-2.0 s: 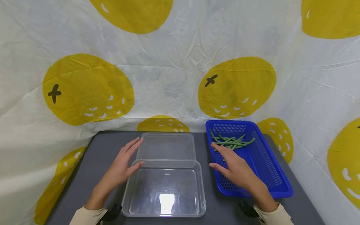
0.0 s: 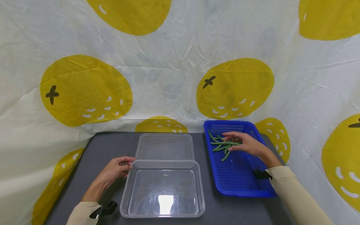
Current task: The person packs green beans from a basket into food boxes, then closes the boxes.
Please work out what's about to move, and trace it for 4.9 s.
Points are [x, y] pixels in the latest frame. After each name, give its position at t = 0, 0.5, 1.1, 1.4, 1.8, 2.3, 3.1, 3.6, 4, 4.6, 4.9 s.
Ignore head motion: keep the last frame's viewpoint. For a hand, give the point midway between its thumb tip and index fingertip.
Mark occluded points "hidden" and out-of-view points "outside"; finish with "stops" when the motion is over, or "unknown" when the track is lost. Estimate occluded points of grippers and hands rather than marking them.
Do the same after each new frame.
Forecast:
green bean: [227, 143] [227, 143] [227, 143] [228, 145] [228, 145] [231, 145] [230, 143] [225, 145] [220, 148] [210, 154] [205, 159]
right hand: [230, 142] [231, 144] [233, 144] [233, 144] [233, 145] [235, 145] [232, 142] [229, 146] [223, 149] [214, 156] [209, 160]

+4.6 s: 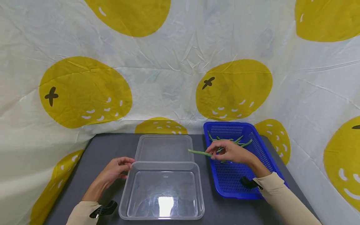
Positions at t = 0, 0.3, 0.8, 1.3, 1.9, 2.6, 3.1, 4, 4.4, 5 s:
green bean: [210, 154] [205, 159] [195, 166] [186, 175] [174, 187] [170, 215] stops
right hand: [214, 156] [209, 161] [199, 168] [190, 177] [179, 190] [184, 183] [193, 175] [211, 157] [218, 152] [226, 149]

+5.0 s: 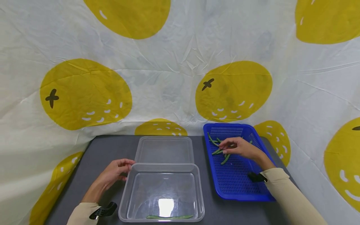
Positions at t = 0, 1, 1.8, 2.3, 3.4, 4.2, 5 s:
right hand: [226, 150] [233, 152] [236, 152] [237, 154] [236, 152] [236, 150] [231, 147]

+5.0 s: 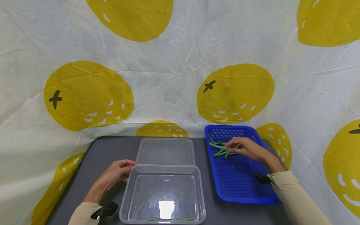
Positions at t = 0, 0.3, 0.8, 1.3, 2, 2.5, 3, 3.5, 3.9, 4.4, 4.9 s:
green bean: [230, 149] [227, 149] [222, 150] [215, 151] [207, 157] [201, 162] [195, 166] [183, 173] [177, 178] [172, 190] [172, 190]
right hand: [232, 149] [229, 150] [224, 151] [219, 153] [211, 159] [205, 163] [199, 168] [190, 175] [184, 179] [189, 172] [197, 169]

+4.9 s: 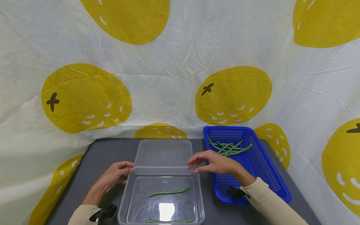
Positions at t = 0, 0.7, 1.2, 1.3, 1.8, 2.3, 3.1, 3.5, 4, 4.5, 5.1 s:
green bean: [241, 151] [241, 151] hidden hidden hidden hidden [238, 157] [238, 157] [236, 155] [234, 154] [231, 155]
right hand: [195, 170] [205, 162] [218, 154] [220, 154] [228, 151] [233, 153] [240, 156] [240, 157] [238, 154] [235, 153] [232, 154]

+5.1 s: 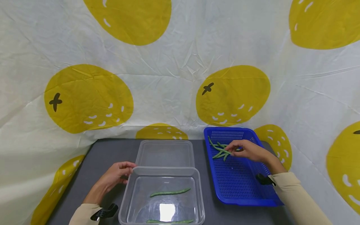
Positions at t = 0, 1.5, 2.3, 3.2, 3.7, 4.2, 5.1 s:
green bean: [231, 154] [213, 156] [201, 165] [186, 177] [179, 182] [176, 201] [176, 201]
right hand: [233, 153] [215, 156] [202, 167] [187, 179] [179, 184] [187, 176] [211, 156]

